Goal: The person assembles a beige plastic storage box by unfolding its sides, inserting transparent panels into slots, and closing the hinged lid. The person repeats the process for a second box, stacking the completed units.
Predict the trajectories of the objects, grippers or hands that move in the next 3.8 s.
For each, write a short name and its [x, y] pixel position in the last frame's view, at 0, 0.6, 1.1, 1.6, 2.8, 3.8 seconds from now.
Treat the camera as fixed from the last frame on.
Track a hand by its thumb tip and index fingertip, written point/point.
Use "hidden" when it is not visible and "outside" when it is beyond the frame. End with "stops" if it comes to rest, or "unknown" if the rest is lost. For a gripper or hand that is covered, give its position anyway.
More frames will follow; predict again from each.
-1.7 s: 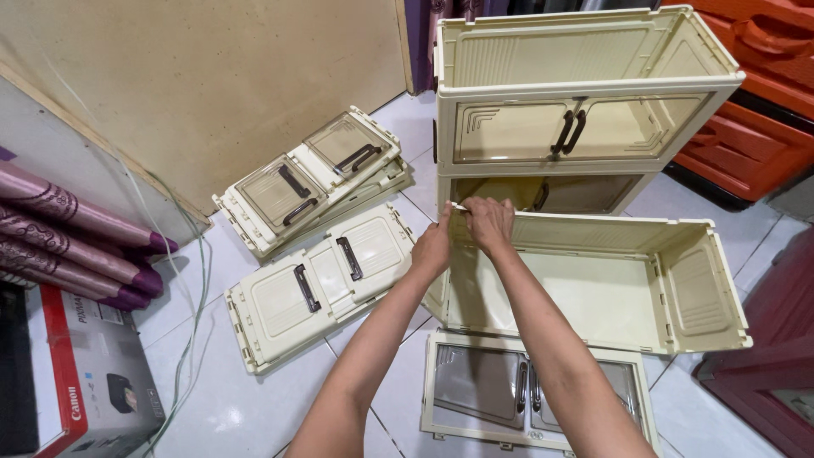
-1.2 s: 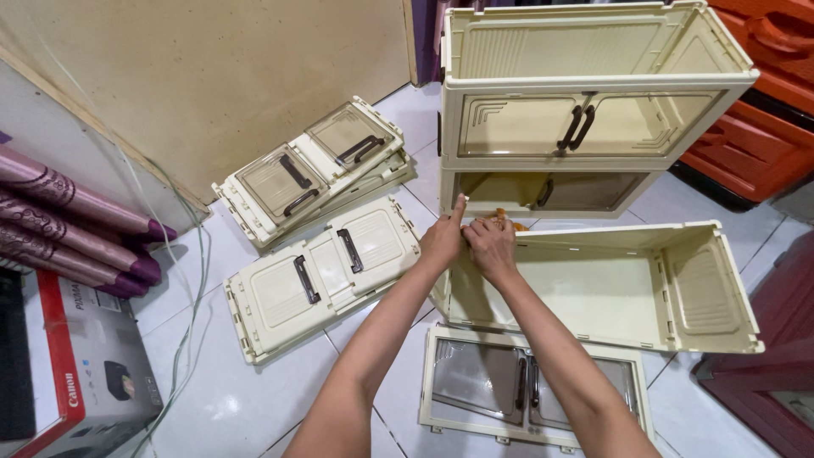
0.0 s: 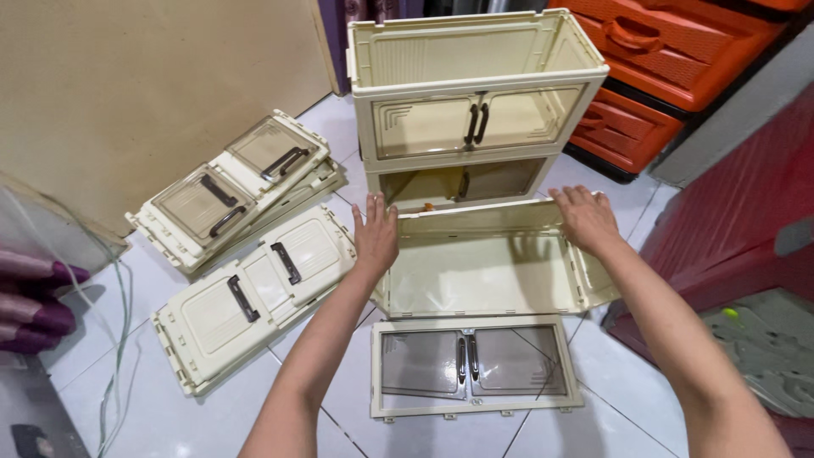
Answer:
ribbed beige long panel: [477, 220] [493, 213] [485, 222] [480, 223] [479, 262] [485, 266]
beige side panel with handle: [595, 270] [615, 260] [636, 265] [625, 272] stops
beige side panel with handle: [383, 280] [375, 243] stops
left hand: [387, 233]/[391, 205] [484, 212]/[497, 177] [565, 216]/[570, 209] [562, 227]/[568, 225] [504, 285]/[508, 269] [522, 259]/[494, 233]
right hand: [568, 225]/[554, 189] [608, 251]/[621, 205] [612, 232]/[624, 204] [623, 214]/[617, 204] [577, 265]/[583, 266] [551, 274]/[576, 278]

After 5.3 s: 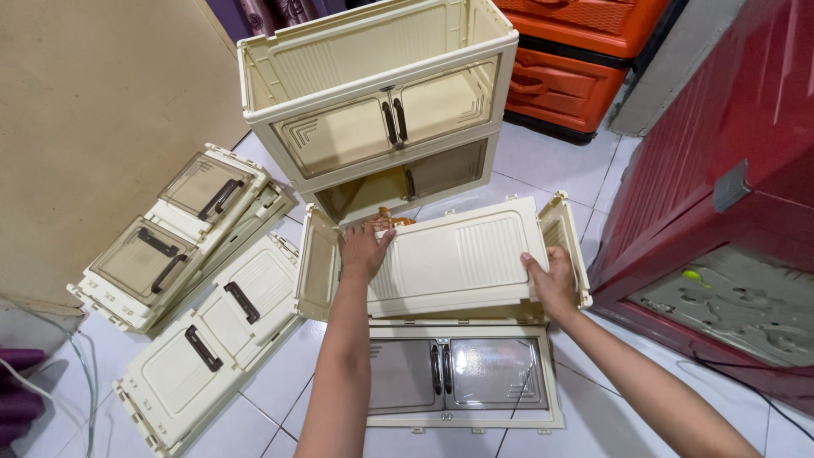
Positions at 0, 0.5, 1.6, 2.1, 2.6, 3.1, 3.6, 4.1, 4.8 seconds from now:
ribbed beige long panel: [445, 260] [446, 320] [453, 378] [442, 377] stops
beige side panel with handle: [565, 244] [565, 244] [565, 244] [565, 244] [536, 269] [514, 277] [509, 276] [502, 284] [511, 376]
left hand: [395, 232]/[370, 225] [394, 269]/[369, 280] [402, 336]/[380, 338] [474, 280]/[475, 282] [482, 275]/[498, 280] [477, 284]/[479, 291] [473, 283]/[473, 290] [464, 300]/[469, 301] [485, 390]/[465, 370]
right hand: [525, 254]/[537, 253] [542, 258]/[551, 244] [533, 324]/[520, 310] [558, 332]/[570, 333] [563, 331]/[559, 299] [549, 323]/[549, 296] [546, 318]/[543, 291] [548, 307]/[546, 285] [541, 352]/[540, 333]

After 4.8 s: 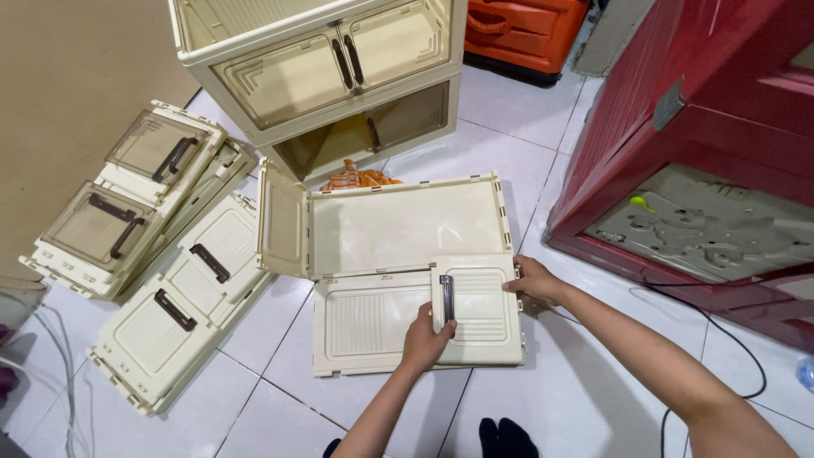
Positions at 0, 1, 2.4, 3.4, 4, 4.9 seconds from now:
beige side panel with handle: [282, 220] [282, 220] [344, 225] [351, 225] [362, 253] [372, 314]
left hand: [452, 324]/[434, 309] [380, 256]/[370, 241] [305, 265]/[303, 254] [312, 272]/[309, 251] [311, 257]/[325, 258] [338, 308]/[340, 297]
right hand: [504, 286]/[504, 270] [490, 261]/[496, 245] [361, 231]/[362, 230] [347, 240]/[340, 245] [350, 299]/[347, 295] [404, 306]/[409, 292]

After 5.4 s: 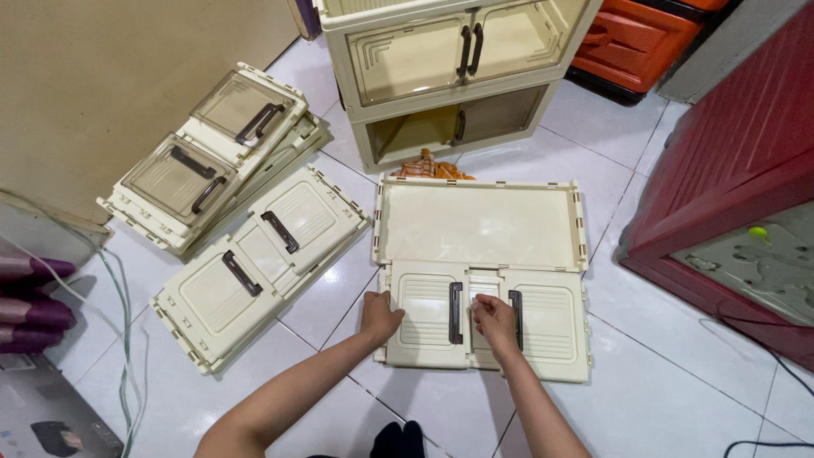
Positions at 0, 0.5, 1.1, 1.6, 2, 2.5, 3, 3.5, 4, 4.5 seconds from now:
ribbed beige long panel: [483, 286] [483, 286] [515, 319] [529, 317] [536, 314] [532, 234] [509, 198] [501, 196] [495, 200] [496, 201]
beige side panel with handle: [544, 324] [544, 324] [544, 329] [545, 330] [552, 330] [553, 257] [545, 224] [545, 224] [540, 223] [536, 222]
beige side panel with handle: [426, 313] [429, 316] [422, 320] [420, 320] [420, 321] [420, 245] [425, 223] [430, 227] [428, 229] [423, 229]
left hand: [402, 312]/[389, 293] [397, 291]/[368, 298] [405, 310]/[400, 310] [401, 308]/[399, 311] [404, 310]/[401, 311] [397, 234]/[389, 224] [404, 208]/[385, 204] [410, 215]/[389, 210] [401, 218]/[381, 208] [396, 219]/[381, 206]
right hand: [473, 304]/[474, 298] [555, 291]/[560, 283] [564, 312]/[572, 316] [562, 312]/[562, 315] [568, 310]/[559, 308] [577, 241]/[571, 236] [568, 209]/[566, 208] [570, 216]/[577, 199] [569, 216]/[573, 200] [562, 219]/[576, 200]

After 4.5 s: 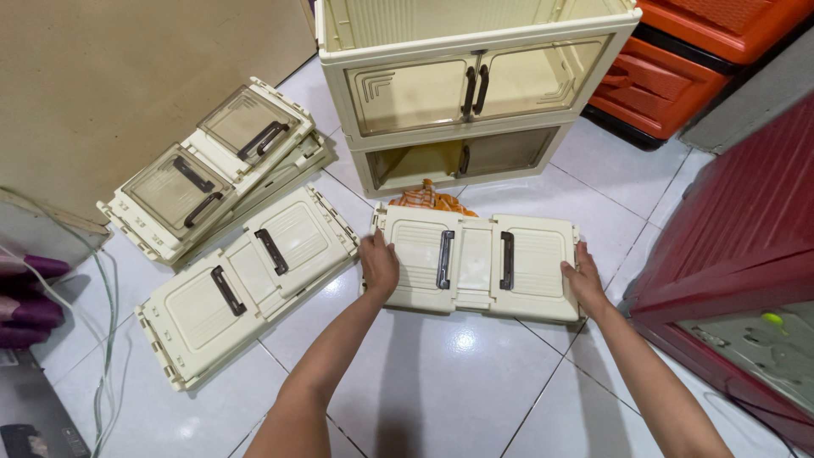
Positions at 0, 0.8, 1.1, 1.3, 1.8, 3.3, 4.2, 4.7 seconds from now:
beige box base panel: [464, 267] [490, 273] [495, 299] [493, 316] [352, 379] [50, 336] [78, 335] hidden
ribbed beige long panel: [476, 261] [476, 267] [483, 278] [483, 283] [421, 277] [238, 282] [242, 281] [247, 271]
beige side panel with handle: [533, 265] [534, 272] [540, 283] [545, 287] [484, 267] [282, 233] stops
beige side panel with handle: [418, 257] [419, 261] [425, 273] [422, 280] [354, 288] [187, 334] [189, 333] [210, 312]
orange checked cloth: [429, 200] [429, 200] [429, 200] [429, 200] [429, 200] [429, 200] [429, 200] [425, 237]
left hand: [390, 246]/[377, 231] [389, 247]/[365, 254] [385, 255]/[375, 272] [380, 262]/[381, 281] [298, 284]/[308, 298] [125, 379]/[151, 372] [128, 371]/[125, 394] [197, 269]/[157, 274]
right hand: [563, 261]/[580, 242] [559, 267]/[581, 272] [570, 275]/[576, 285] [574, 280]/[577, 290] [535, 266]/[534, 262] [298, 220]/[322, 206] [311, 235]/[339, 205] [413, 231]/[412, 197]

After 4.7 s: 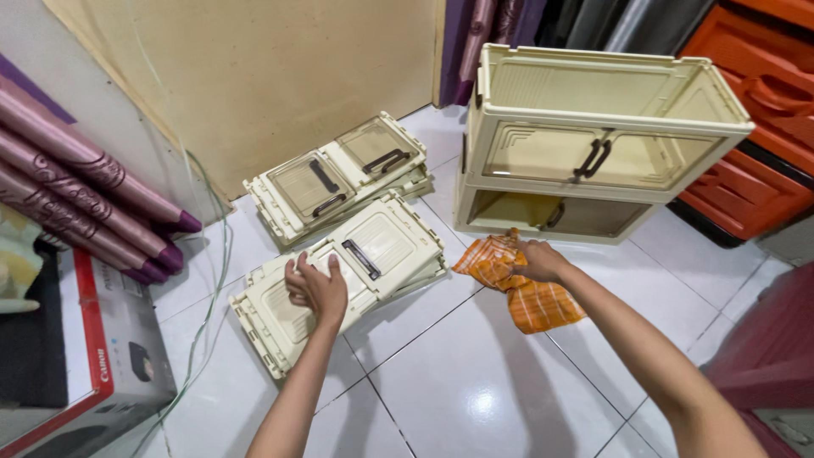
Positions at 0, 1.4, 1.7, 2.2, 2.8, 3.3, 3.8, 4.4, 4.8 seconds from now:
orange checked cloth: [519, 280] [525, 289] [594, 328] [581, 394] stops
two-tier beige storage cabinet: [588, 146] [576, 151] [571, 168] [575, 230] [586, 229] [552, 221] [582, 224] [582, 227] [626, 219]
left hand: [336, 258]/[304, 254] [624, 138]/[618, 127] [630, 157]/[614, 149] [644, 246]/[611, 222] [791, 334]/[755, 298] [811, 337]/[766, 297] [760, 316]/[762, 263] [499, 174]/[487, 152] [514, 201]/[519, 175]
right hand: [511, 272]/[513, 242] [593, 292]/[585, 287] [656, 316]/[646, 311] [736, 344]/[729, 345] [738, 320]/[709, 321] [706, 316]/[694, 315] [732, 325]/[733, 316] [672, 304]/[707, 284] [653, 233]/[685, 213]

